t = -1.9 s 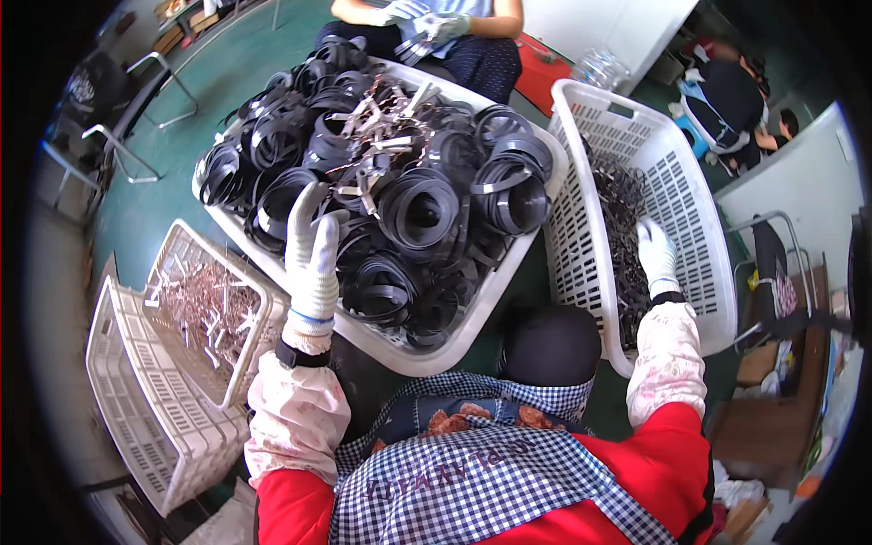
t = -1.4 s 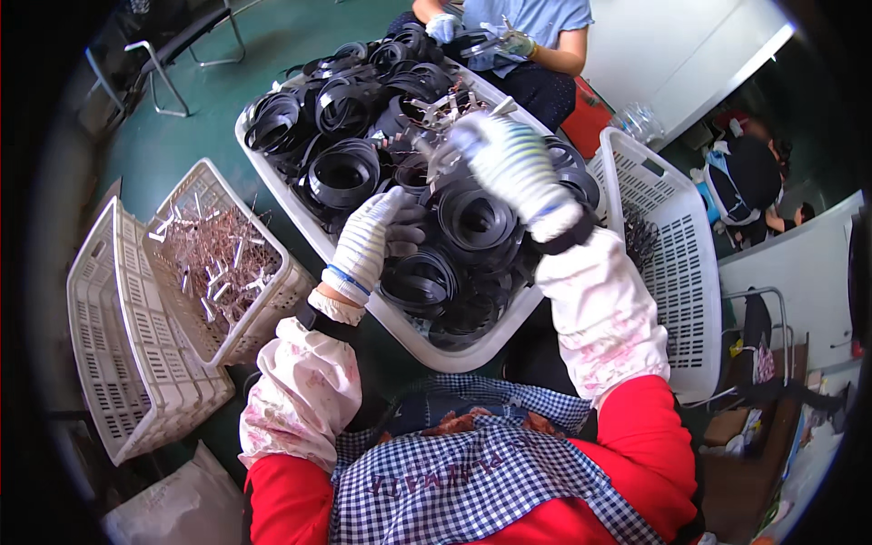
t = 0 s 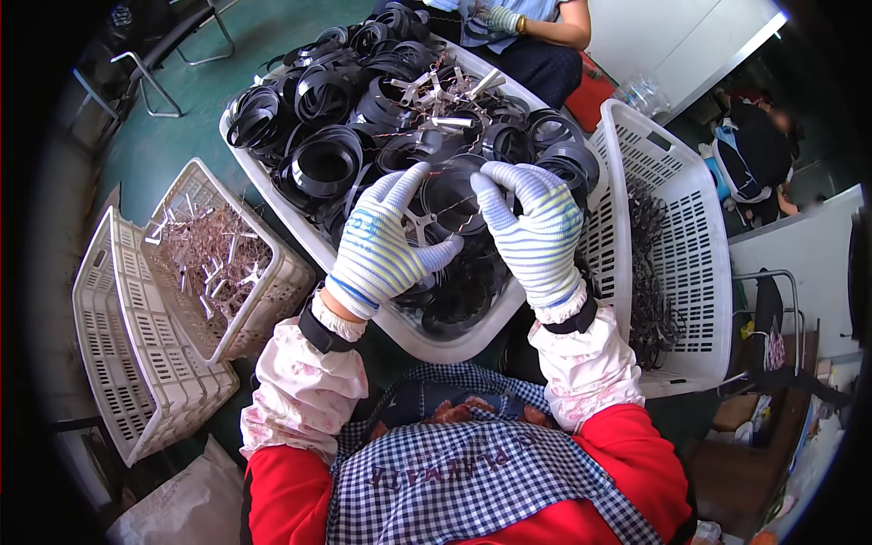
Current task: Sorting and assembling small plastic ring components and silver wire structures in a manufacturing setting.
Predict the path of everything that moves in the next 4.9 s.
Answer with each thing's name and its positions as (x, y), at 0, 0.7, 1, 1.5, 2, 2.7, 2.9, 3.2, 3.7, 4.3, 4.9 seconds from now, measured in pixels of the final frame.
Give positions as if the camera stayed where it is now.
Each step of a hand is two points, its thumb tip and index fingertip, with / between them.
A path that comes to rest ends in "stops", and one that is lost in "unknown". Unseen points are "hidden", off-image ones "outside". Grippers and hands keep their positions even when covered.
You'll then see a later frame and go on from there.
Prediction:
three-pronged metal wire rack: (428, 218) (409, 215) (422, 228) (440, 237) (440, 221) (408, 218) (396, 215) (389, 210) (385, 215) (419, 219) (430, 227)
black plastic ring: (456, 188) (441, 173) (430, 162) (440, 173) (443, 195) (419, 199) (406, 202) (398, 198) (386, 207) (416, 228) (428, 237)
black plastic ring: hidden hidden hidden hidden hidden hidden hidden hidden hidden (488, 170) (467, 190)
left hand: (448, 246)/(425, 163) (438, 221)/(403, 143) (391, 174)/(392, 147) (403, 261)/(388, 128) (407, 213)/(394, 167) (379, 188)/(422, 184) (368, 185)/(412, 186) (361, 176)/(403, 183) (366, 183)/(399, 191) (426, 224)/(424, 206) (438, 238)/(438, 224)
right hand: (482, 175)/(494, 169) (474, 209)/(490, 182) (447, 250)/(494, 139) (461, 260)/(475, 164) (465, 240)/(479, 167) (432, 246)/(455, 159) (428, 240)/(445, 182) (434, 221)/(448, 178) (489, 168)/(500, 160) (537, 152)/(490, 151) (509, 206)/(487, 224)

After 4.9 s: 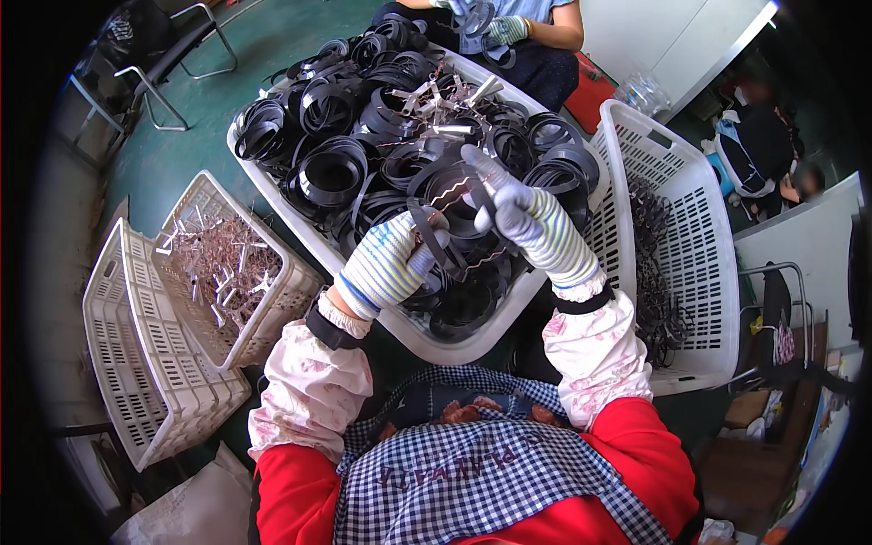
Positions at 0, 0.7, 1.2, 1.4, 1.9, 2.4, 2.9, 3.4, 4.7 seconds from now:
three-pronged metal wire rack: (433, 232) (437, 234) (402, 218) (399, 218) (396, 226) (373, 217) (363, 220) (384, 225) (427, 220)
black plastic ring: (432, 241) (434, 244) (401, 211) (398, 209) (395, 220) (373, 206) (362, 211) (382, 221) (427, 228)
black plastic ring: (466, 195) (462, 218) (418, 171) (412, 172) (409, 183) (386, 168) (373, 173) (403, 189) (445, 205)
black plastic ring: hidden hidden hidden hidden hidden hidden (464, 195) (482, 169) (466, 187)
left hand: (441, 243)/(441, 229) (440, 242)/(440, 228) (389, 192)/(403, 199) (384, 189)/(401, 198) (375, 196)/(405, 207) (350, 189)/(381, 192) (343, 192)/(372, 198) (367, 200)/(391, 210) (422, 225)/(422, 217)
right hand: (506, 208)/(487, 227) (475, 216)/(454, 209) (443, 243)/(459, 160) (440, 240)/(451, 171) (451, 207)/(445, 179) (475, 178)/(487, 156) (493, 180)/(503, 172) (518, 157)/(524, 154) (479, 190)/(486, 175)

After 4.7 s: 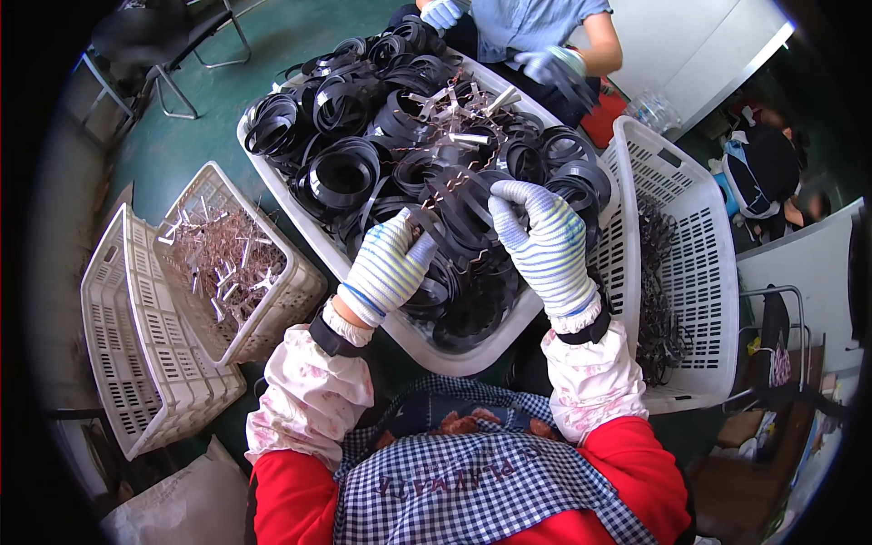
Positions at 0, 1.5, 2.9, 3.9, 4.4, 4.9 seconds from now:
three-pronged metal wire rack: (439, 229) (679, 274) hidden hidden hidden hidden
black plastic ring: (439, 237) (678, 284) hidden hidden hidden hidden
black plastic ring: (458, 215) (678, 272) hidden hidden hidden hidden
black plastic ring: (482, 199) (680, 260) hidden hidden hidden hidden
three-pronged metal wire rack: hidden hidden (436, 177) (399, 228) (429, 222) (439, 247)
black plastic ring: hidden hidden hidden (486, 189) (467, 202) (448, 176)
left hand: (433, 233)/(434, 225) (418, 208)/(420, 178) (409, 226)/(391, 145) (436, 251)/(403, 171) (461, 237)/(432, 163) (431, 221)/(426, 171)
right hand: (495, 203)/(503, 188) (688, 279)/(692, 285) (500, 170)/(485, 180) (523, 165)/(528, 165) (448, 225)/(467, 196) (457, 258)/(478, 160)

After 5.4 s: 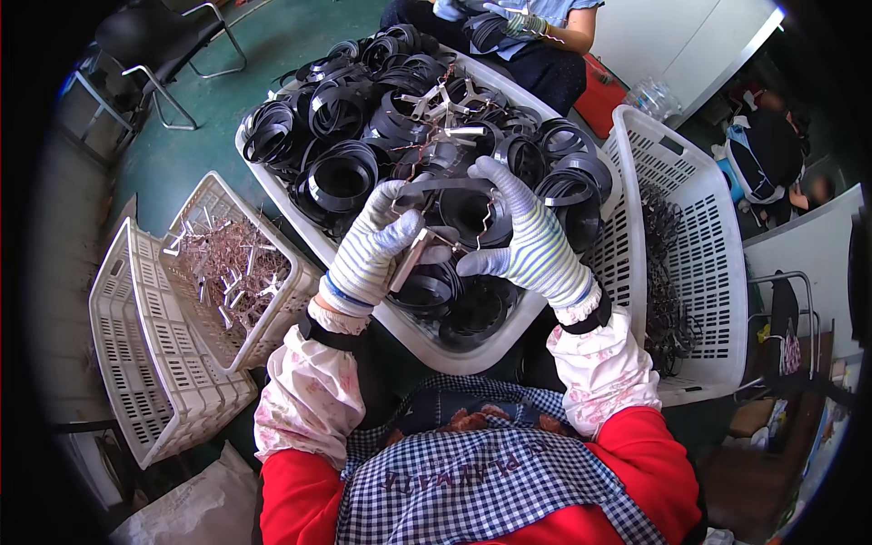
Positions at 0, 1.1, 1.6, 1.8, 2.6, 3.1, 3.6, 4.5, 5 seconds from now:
three-pronged metal wire rack: (424, 233) (407, 231) (373, 219) (379, 222) (394, 227) (429, 236) (445, 254) (450, 255) (435, 242)
black plastic ring: (446, 188) (418, 210) (379, 205) (385, 208) (394, 212) (425, 256) (437, 267) (450, 269) (428, 262)
black plastic ring: hidden hidden hidden hidden (545, 197) (551, 177) (503, 214) (480, 248) (458, 228)
left hand: (413, 217)/(415, 181) (387, 205)/(431, 201) (357, 197)/(400, 187) (359, 195)/(396, 187) (372, 196)/(403, 185) (422, 232)/(408, 190) (435, 261)/(445, 205) (438, 257)/(448, 195) (431, 229)/(419, 179)
right hand: (460, 272)/(479, 164) (444, 243)/(454, 187) (521, 202)/(534, 171) (564, 214)/(572, 194) (529, 210)/(535, 206) (537, 172)/(513, 158) (493, 218)/(469, 194) (480, 231)/(483, 220) (478, 216)/(459, 207)

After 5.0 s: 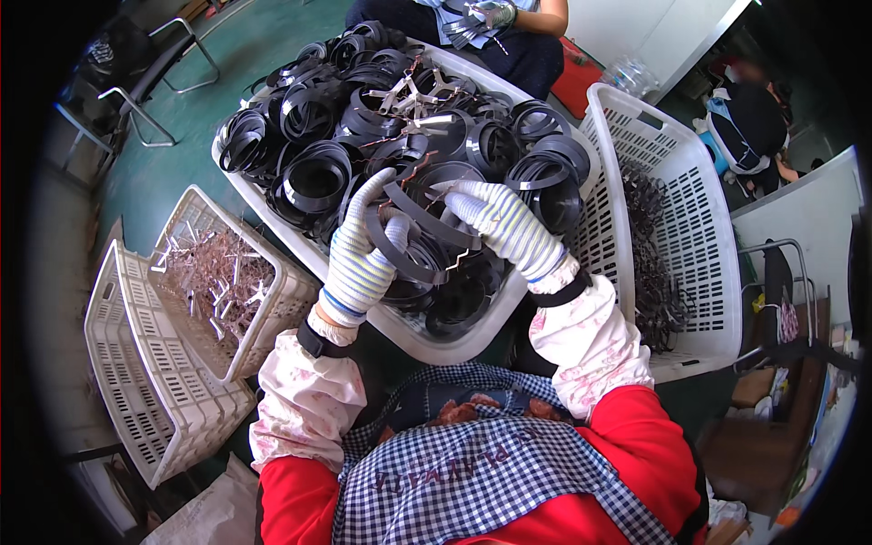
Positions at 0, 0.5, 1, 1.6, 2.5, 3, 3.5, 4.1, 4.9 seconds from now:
three-pronged metal wire rack: (409, 234) (347, 209) (342, 207) (396, 222) (430, 236) (433, 241) (401, 206) (673, 221) hidden
black plastic ring: (403, 255) (339, 215) (338, 216) (389, 239) (419, 252) (423, 252) (387, 227) (673, 233) hidden
black plastic ring: (431, 218) (350, 176) (347, 177) (407, 211) (445, 228) (448, 233) (403, 207) (673, 221) hidden
black plastic ring: hidden hidden hidden (506, 184) (483, 198) (473, 214) (421, 187) (672, 208) hidden
left hand: (403, 221)/(388, 173) (330, 187)/(316, 162) (326, 185)/(315, 169) (385, 212)/(362, 165) (418, 248)/(416, 181) (417, 250)/(421, 188) (390, 223)/(359, 167) (386, 216)/(351, 160) (347, 188)/(318, 154)
right hand: (450, 203)/(431, 197) (490, 160)/(487, 153) (485, 226)/(479, 211) (496, 156)/(491, 148) (468, 167)/(446, 146) (462, 188)/(441, 161) (476, 205)/(480, 200) (691, 231)/(694, 237) (451, 134)/(450, 100)

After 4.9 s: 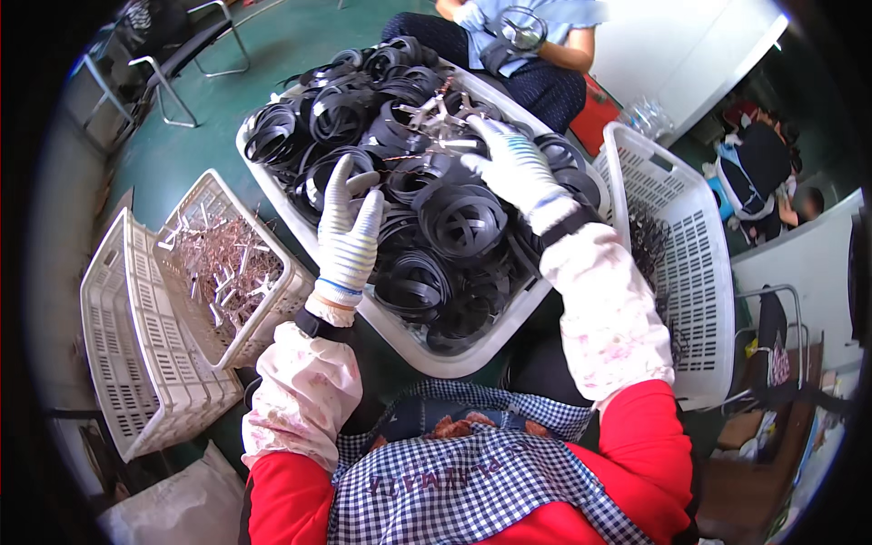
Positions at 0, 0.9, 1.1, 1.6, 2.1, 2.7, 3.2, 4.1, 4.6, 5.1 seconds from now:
three-pronged metal wire rack: (450, 144) (403, 201) (360, 192) (361, 207) (411, 217) (428, 247) (409, 242) (409, 216) (397, 228) (371, 209)
black plastic ring: hidden hidden hidden (469, 170) (546, 158) (449, 215) (430, 186) (407, 193) (404, 211) (374, 189)
left hand: (371, 194)/(347, 158) (370, 219)/(348, 144) (344, 196)/(314, 152) (380, 213)/(320, 158) (434, 239)/(383, 159) (450, 260)/(427, 170) (391, 199)/(391, 168) (372, 192)/(392, 171) (370, 193)/(410, 192) (340, 183)/(372, 175)
right hand: (473, 156)/(476, 125) (458, 220)/(453, 213) (444, 252)/(459, 229) (493, 170)/(493, 164) (548, 150)/(534, 145) (471, 204)/(467, 187) (445, 270)/(456, 173) (452, 241)/(457, 178) (439, 245)/(445, 195) (465, 268)/(470, 240)

